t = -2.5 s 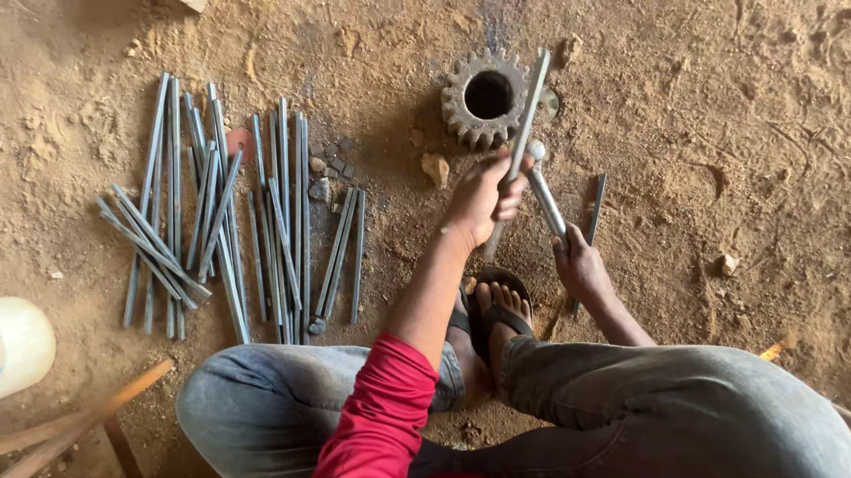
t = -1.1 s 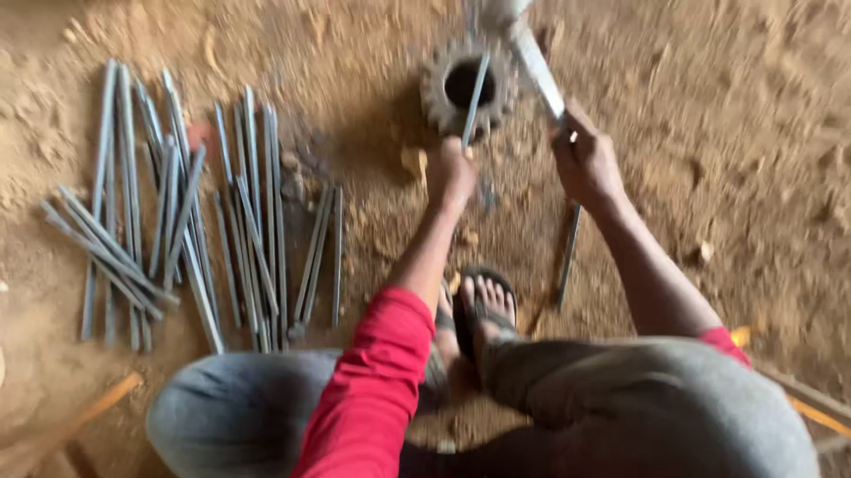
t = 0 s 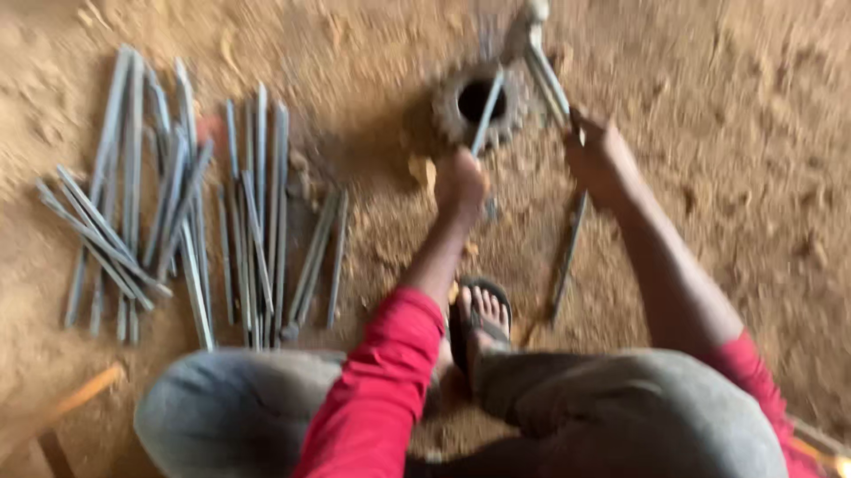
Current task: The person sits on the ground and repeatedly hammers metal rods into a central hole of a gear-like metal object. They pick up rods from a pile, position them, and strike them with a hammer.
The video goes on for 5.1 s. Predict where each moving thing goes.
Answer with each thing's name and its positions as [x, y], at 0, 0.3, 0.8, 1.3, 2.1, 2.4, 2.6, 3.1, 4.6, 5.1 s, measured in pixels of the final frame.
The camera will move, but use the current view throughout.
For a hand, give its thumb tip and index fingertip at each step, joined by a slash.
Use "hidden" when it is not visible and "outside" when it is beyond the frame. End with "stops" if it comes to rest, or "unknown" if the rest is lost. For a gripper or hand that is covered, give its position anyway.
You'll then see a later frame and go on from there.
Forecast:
metal hammer: [548, 77] [553, 82] [541, 156] [540, 154] [543, 157] [560, 152] [579, 164] [544, 155] [584, 150] [579, 107]
short steel rod: [484, 126] [482, 130] [484, 90] [494, 86] [481, 104] [492, 81] [494, 81] [491, 85] [478, 132] [476, 136]
left hand: [478, 173]/[471, 171] [478, 156]/[481, 172] [477, 120]/[487, 129] [488, 126]/[507, 120] [466, 178]/[470, 188] [476, 134]/[460, 161] [479, 132]/[463, 161] [474, 162]/[474, 164] [457, 200]/[467, 217] [455, 207]/[464, 226]
right hand: [566, 139]/[567, 117] [567, 145]/[573, 117] [555, 206]/[563, 174] [556, 209]/[561, 187] [554, 213]/[563, 188] [572, 210]/[575, 186] [575, 192]/[567, 186] [555, 208]/[562, 184] [570, 190]/[568, 181] [580, 153]/[581, 143]

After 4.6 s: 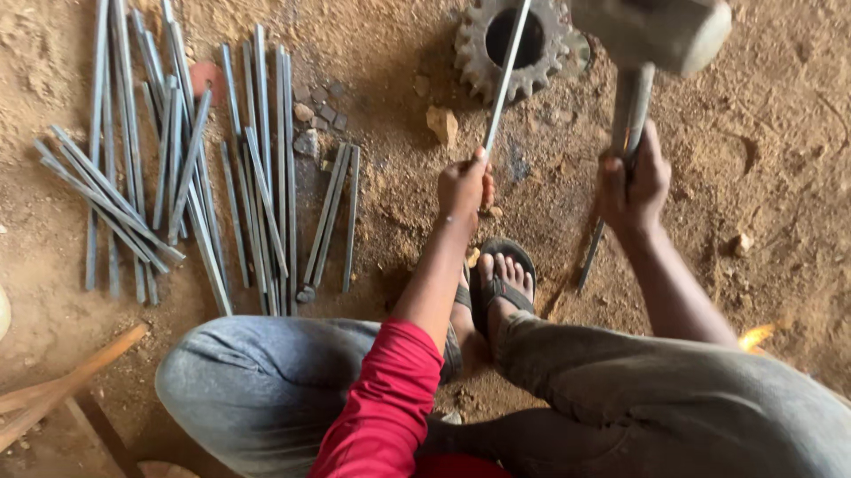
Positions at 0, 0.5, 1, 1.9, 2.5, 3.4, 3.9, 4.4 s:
metal hammer: [634, 93] [634, 37] [578, 111] [584, 112] [579, 110] [611, 62] [573, 111] [573, 110]
short steel rod: [507, 73] [504, 78] [518, 67] [534, 56] [509, 55] [508, 14] [510, 42] [529, 47]
left hand: [481, 154]/[492, 172] [478, 161]/[488, 182] [507, 124]/[520, 147] [519, 76]/[534, 45] [495, 130]/[504, 136] [503, 68]/[492, 106] [488, 111]/[504, 115] [515, 62]/[531, 71]
right hand: [613, 142]/[611, 130] [631, 96]/[632, 84] [588, 166]/[600, 141] [590, 167]/[597, 143] [586, 169]/[598, 145] [620, 127]/[620, 108] [584, 168]/[592, 147] [582, 170]/[589, 157]

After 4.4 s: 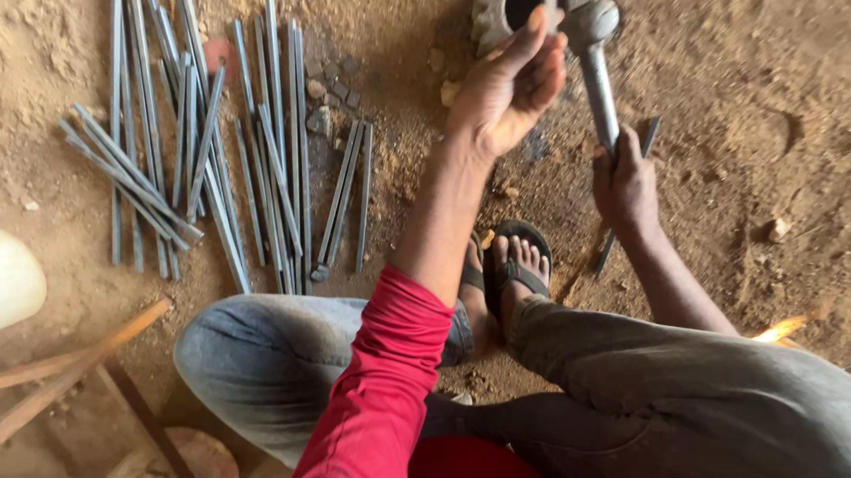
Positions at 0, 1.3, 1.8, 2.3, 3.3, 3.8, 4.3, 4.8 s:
metal hammer: [598, 82] [599, 93] [678, 45] [659, 24] [638, 37] [607, 83] [607, 87] [610, 91]
short steel rod: [551, 11] hidden [539, 6] [539, 20] [522, 45] [575, 16] [577, 21] [577, 32]
left hand: [535, 28]/[553, 37] [539, 48]/[562, 42] [519, 66]/[531, 84] [508, 83]/[520, 95] [481, 131]/[495, 135] [564, 70]/[577, 65] [556, 42]/[587, 43] [546, 43]/[573, 54]
right hand: [605, 147]/[613, 134] [602, 148]/[611, 145] [654, 124]/[654, 106] [665, 93]/[664, 71] [645, 105]/[646, 85] [612, 143]/[616, 132] [610, 147]/[614, 139] [609, 147]/[613, 145]

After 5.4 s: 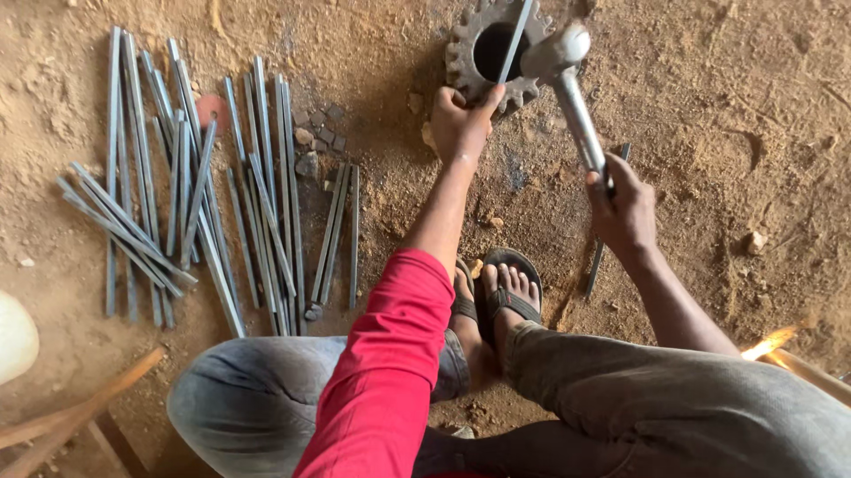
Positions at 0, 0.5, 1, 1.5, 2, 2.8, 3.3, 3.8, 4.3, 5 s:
metal hammer: [576, 113] [587, 81] [570, 116] [571, 121] [567, 121] [566, 121] [568, 119] [569, 120] [574, 124] [608, 104]
short steel rod: [515, 42] [508, 35] [493, 71] [518, 68] [523, 71] [500, 73] outside [519, 75] [532, 92] [515, 80]
left hand: [499, 85]/[472, 102] [500, 82]/[478, 98] [475, 123]/[491, 127] [504, 98]/[533, 82] [501, 77]/[535, 74] [483, 160]/[487, 160] [480, 17]/[518, 26] [506, 129]/[523, 118] [512, 105]/[539, 94] [487, 150]/[481, 176]
right hand: [599, 172]/[599, 163] [605, 140]/[607, 130] [585, 174]/[590, 174] [581, 176]/[589, 178] [575, 177]/[586, 178] [578, 177]/[585, 181] [578, 174]/[585, 181] [580, 178]/[586, 183] [581, 176]/[592, 181] [613, 167]/[609, 167]

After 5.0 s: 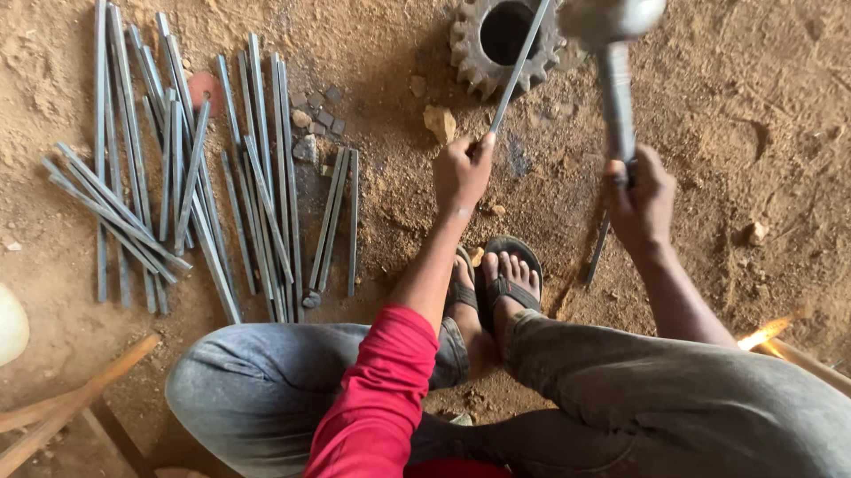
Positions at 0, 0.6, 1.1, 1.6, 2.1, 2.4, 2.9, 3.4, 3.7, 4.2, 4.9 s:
metal hammer: [616, 90] [602, 82] [622, 71] [617, 56] [670, 39] [713, 43] [645, 50] [634, 33] [592, 107] stops
short steel rod: [520, 64] [543, 56] [544, 60] [530, 95] [524, 96] [523, 95] [523, 91] [513, 97] [540, 58] [560, 58] [519, 93]
left hand: [489, 136]/[482, 163] [520, 95]/[512, 125] [507, 135]/[498, 161] [499, 165]/[495, 188] [492, 166]/[493, 189] [495, 173]/[505, 195] [489, 160]/[501, 185] [490, 162]/[492, 182] [523, 113]/[547, 126] [540, 78]/[577, 65] [502, 163]/[518, 170]
right hand: [618, 155]/[614, 155] [631, 142]/[637, 151] [643, 133]/[648, 149] [639, 124]/[646, 136] [663, 112]/[663, 120] [679, 105]/[683, 102] [646, 105]/[648, 112] [639, 103]/[643, 111] [602, 163]/[609, 170] [595, 168]/[609, 173] [590, 170]/[599, 175]

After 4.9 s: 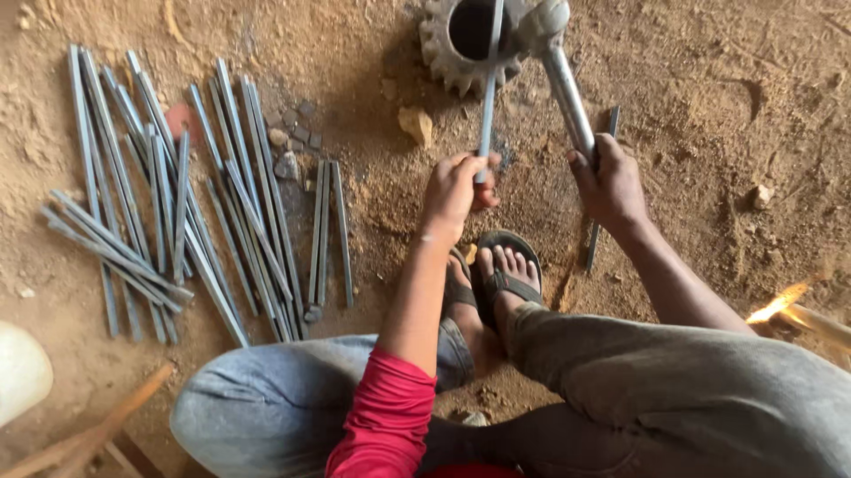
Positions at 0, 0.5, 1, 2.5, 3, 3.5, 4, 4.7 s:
metal hammer: [566, 90] [623, 57] [566, 88] [570, 103] [570, 87] [558, 62] [582, 65] [577, 74]
short steel rod: [491, 82] [480, 82] [483, 57] [507, 80] [485, 52] [489, 41] [503, 75] [593, 234]
short steel rod: [343, 234] [343, 234] [343, 234] [343, 234] [343, 234] [343, 234] [343, 234] [339, 202]
left hand: [482, 156]/[500, 161] [454, 157]/[471, 183] [464, 144]/[482, 147] [492, 81]/[511, 72] [478, 105]/[486, 113] [477, 77]/[475, 109] [506, 161]/[507, 177] [331, 215]/[321, 223]
right hand: [577, 152]/[587, 155] [604, 103]/[608, 105] [577, 146]/[586, 157] [574, 149]/[586, 157] [582, 145]/[588, 159] [596, 109]/[601, 120] [604, 121]/[607, 138] [591, 124]/[604, 137]

